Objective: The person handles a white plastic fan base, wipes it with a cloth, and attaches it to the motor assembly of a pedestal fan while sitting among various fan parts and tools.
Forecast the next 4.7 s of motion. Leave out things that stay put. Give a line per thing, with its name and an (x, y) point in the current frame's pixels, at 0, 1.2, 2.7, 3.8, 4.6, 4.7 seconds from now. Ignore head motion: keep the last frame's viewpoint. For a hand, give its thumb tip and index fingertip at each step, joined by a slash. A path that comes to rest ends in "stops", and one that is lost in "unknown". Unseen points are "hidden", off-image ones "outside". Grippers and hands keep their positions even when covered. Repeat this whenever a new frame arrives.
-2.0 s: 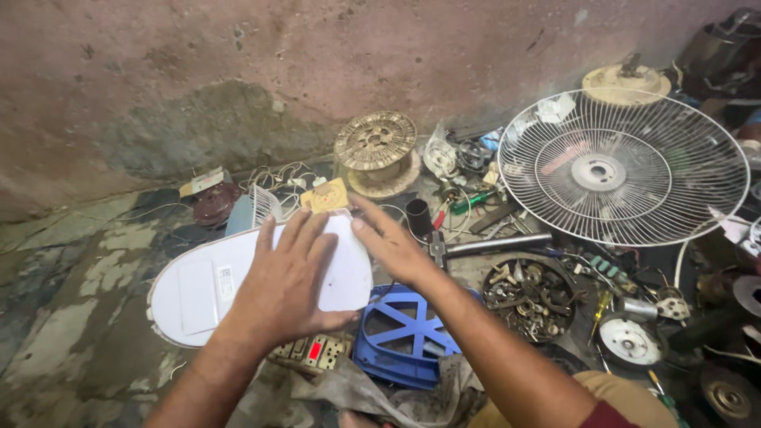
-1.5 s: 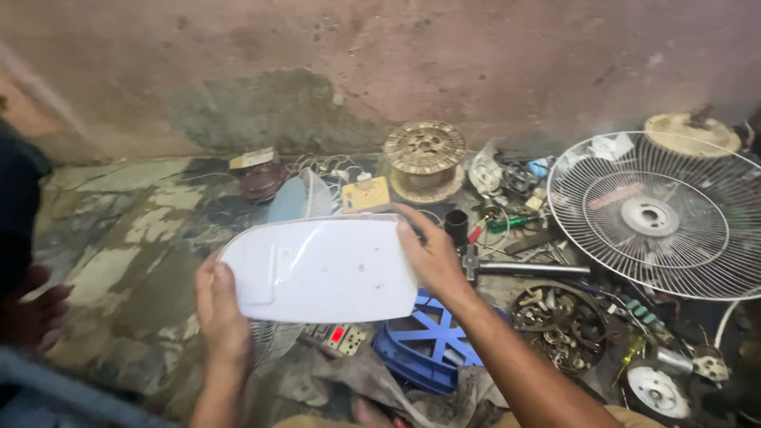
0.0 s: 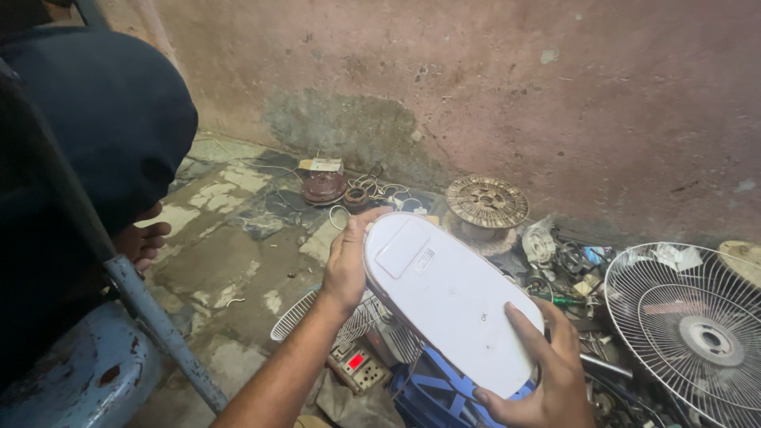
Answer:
small fan with white oval base and blue blades: (454, 303) (441, 303) (411, 332) (394, 348) stops
left hand: (351, 217)/(388, 213) (348, 235)/(375, 208) (334, 322)/(314, 278) (322, 324)/(288, 280) (325, 319)/(300, 278) (323, 321)/(293, 287)
right hand: (483, 395)/(511, 310) (469, 417)/(492, 303) (492, 410)/(495, 326) (483, 392)/(470, 353) (491, 399)/(484, 351) (485, 403)/(487, 347)

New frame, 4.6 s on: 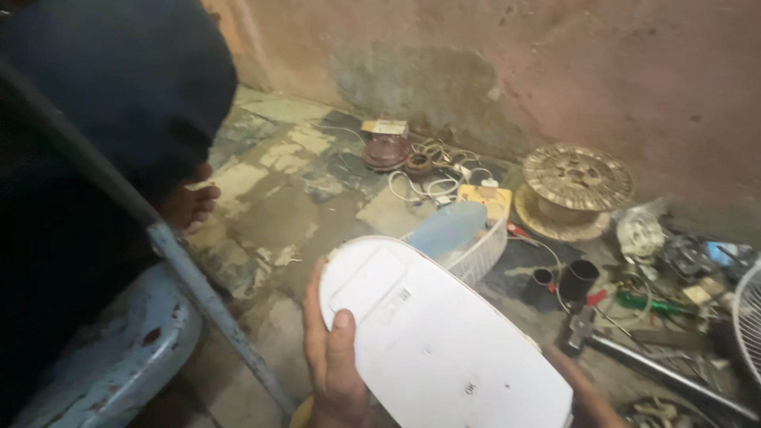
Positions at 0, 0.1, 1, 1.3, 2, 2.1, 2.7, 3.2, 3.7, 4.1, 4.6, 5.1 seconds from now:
small fan with white oval base and blue blades: (438, 345) (432, 348) (417, 346) (414, 353) (401, 356) (400, 358) (413, 349) (417, 351) (412, 352) (406, 350) (401, 346) (408, 330)
left hand: (342, 317)/(325, 262) (340, 319)/(318, 271) (391, 427)/(346, 365) outside/(465, 397) outside/(494, 385) outside/(495, 389) outside/(506, 382) outside/(513, 387) outside/(507, 375) outside/(508, 381) outside/(497, 379) (422, 413)/(472, 371)
right hand: (540, 416)/(539, 360) (532, 425)/(544, 359) (532, 406)/(526, 361) (533, 413)/(523, 373) (529, 420)/(514, 384) outside/(514, 384) (535, 417)/(519, 372) outside/(511, 354) (526, 420)/(499, 343) (517, 410)/(499, 351) (514, 404)/(504, 348) (523, 398)/(513, 341)

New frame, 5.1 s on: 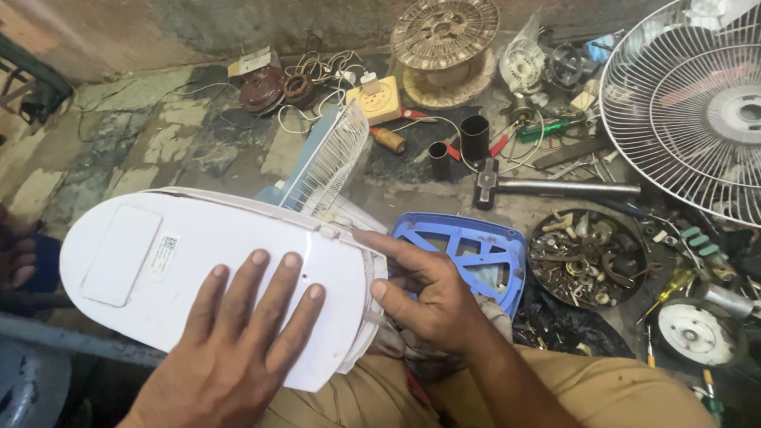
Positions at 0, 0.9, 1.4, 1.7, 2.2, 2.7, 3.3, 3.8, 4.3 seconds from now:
small fan with white oval base and blue blades: (224, 283) (230, 273) (225, 275) (226, 278) (247, 271) (243, 284) (239, 286) (236, 289) (230, 281)
left hand: (286, 346)/(312, 288) (302, 367)/(335, 321) (301, 366)/(328, 321) (299, 372)/(325, 324) (290, 345)/(300, 313) (281, 398)/(307, 328) (244, 288)/(75, 207) (206, 295)/(66, 226) (198, 290)/(65, 190)
right hand: (377, 288)/(360, 238) (379, 287)/(361, 240) (377, 288)/(359, 242) (375, 291)/(356, 244) (383, 286)/(371, 237) (383, 288)/(374, 240) stops

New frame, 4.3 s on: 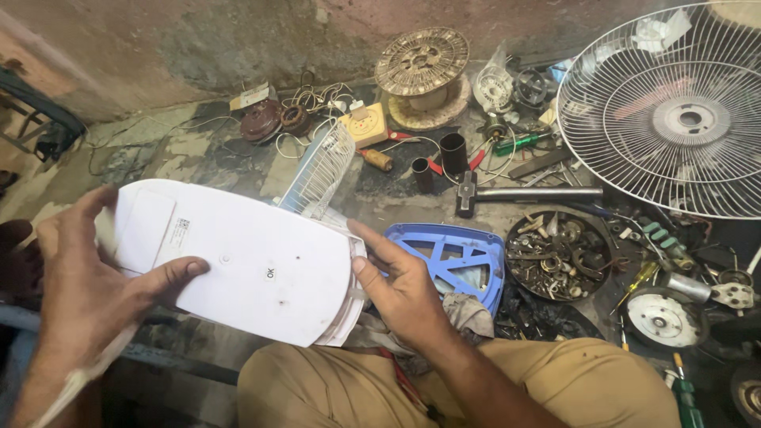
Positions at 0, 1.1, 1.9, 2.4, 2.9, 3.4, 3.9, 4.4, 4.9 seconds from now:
small fan with white oval base and blue blades: (232, 260) (227, 269) (229, 267) (231, 267) (235, 265) (233, 263) (240, 261) (232, 259) (258, 263)
left hand: (205, 271)/(103, 192) (186, 256)/(97, 214) (91, 201)/(126, 210) (169, 215)/(131, 205) (180, 210)/(141, 202) (176, 208)/(133, 197) (180, 213)/(138, 195) (174, 202)/(135, 193) (195, 205)/(138, 182)
right hand: (356, 266)/(352, 228) (339, 290)/(351, 228) (352, 280)/(345, 232) (352, 284)/(344, 233) (347, 284)/(341, 236) (348, 265)/(350, 234) (351, 273)/(350, 239) (369, 265)/(357, 235) (341, 284)/(359, 220)

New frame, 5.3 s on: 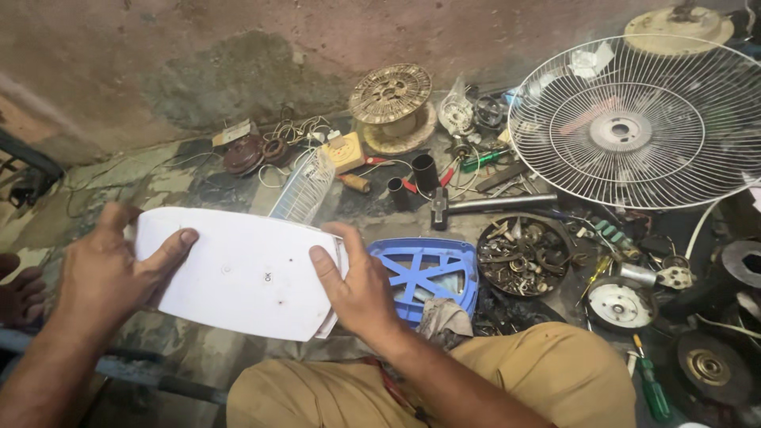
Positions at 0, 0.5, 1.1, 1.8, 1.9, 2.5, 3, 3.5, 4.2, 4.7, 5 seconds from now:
small fan with white oval base and blue blades: (238, 271) (239, 274) (239, 272) (238, 264) (239, 265) (241, 275) (248, 271) (249, 265) (281, 243) (247, 216) (247, 216)
left hand: (192, 241)/(136, 220) (191, 243)/(144, 218) (197, 240)/(153, 220) (185, 240)/(134, 229) (183, 239)/(132, 232) (183, 259)/(131, 246) (261, 330)/(241, 213) (269, 328)/(290, 220) (220, 246)/(204, 216) (225, 215)/(200, 198) (217, 220)/(198, 201)
right hand: (316, 252)/(329, 228) (325, 245)/(323, 227) (321, 239)/(320, 239) (317, 294)/(335, 247) (317, 295)/(332, 247) (318, 277)/(330, 251) (331, 281)/(338, 215) (335, 254)/(341, 218) (368, 234)/(371, 209) (281, 284)/(259, 180) (288, 279)/(260, 189)

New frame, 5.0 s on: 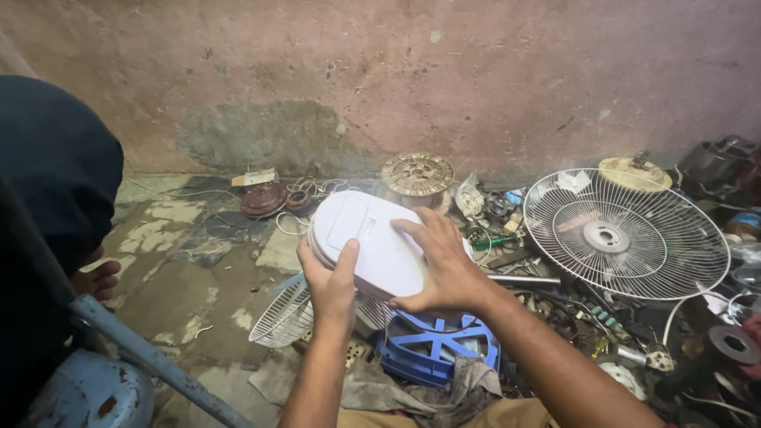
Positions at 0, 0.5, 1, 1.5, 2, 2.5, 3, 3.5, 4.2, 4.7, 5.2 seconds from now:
small fan with white oval base and blue blades: (375, 244) (380, 260) (428, 285) (438, 290) (443, 295) (435, 292) (419, 310) (412, 325) (409, 326) (407, 332) (406, 332)
left hand: (352, 242)/(321, 223) (357, 252)/(329, 232) (440, 289)/(394, 266) (442, 300)/(399, 267) (416, 301)/(403, 272) (416, 305)/(383, 277) (383, 316)/(361, 285) (361, 314)/(347, 295) (357, 333)/(341, 305) (345, 322)/(338, 303) (340, 324)/(330, 306)
right hand: (398, 308)/(397, 223) (406, 327)/(402, 245) (428, 331)/(416, 231) (431, 339)/(416, 245) (421, 330)/(415, 253) (414, 333)/(411, 238) (391, 343)/(395, 255) (393, 308)/(390, 262) (393, 296)/(395, 283) (405, 302)/(404, 278) (401, 292)/(396, 306)

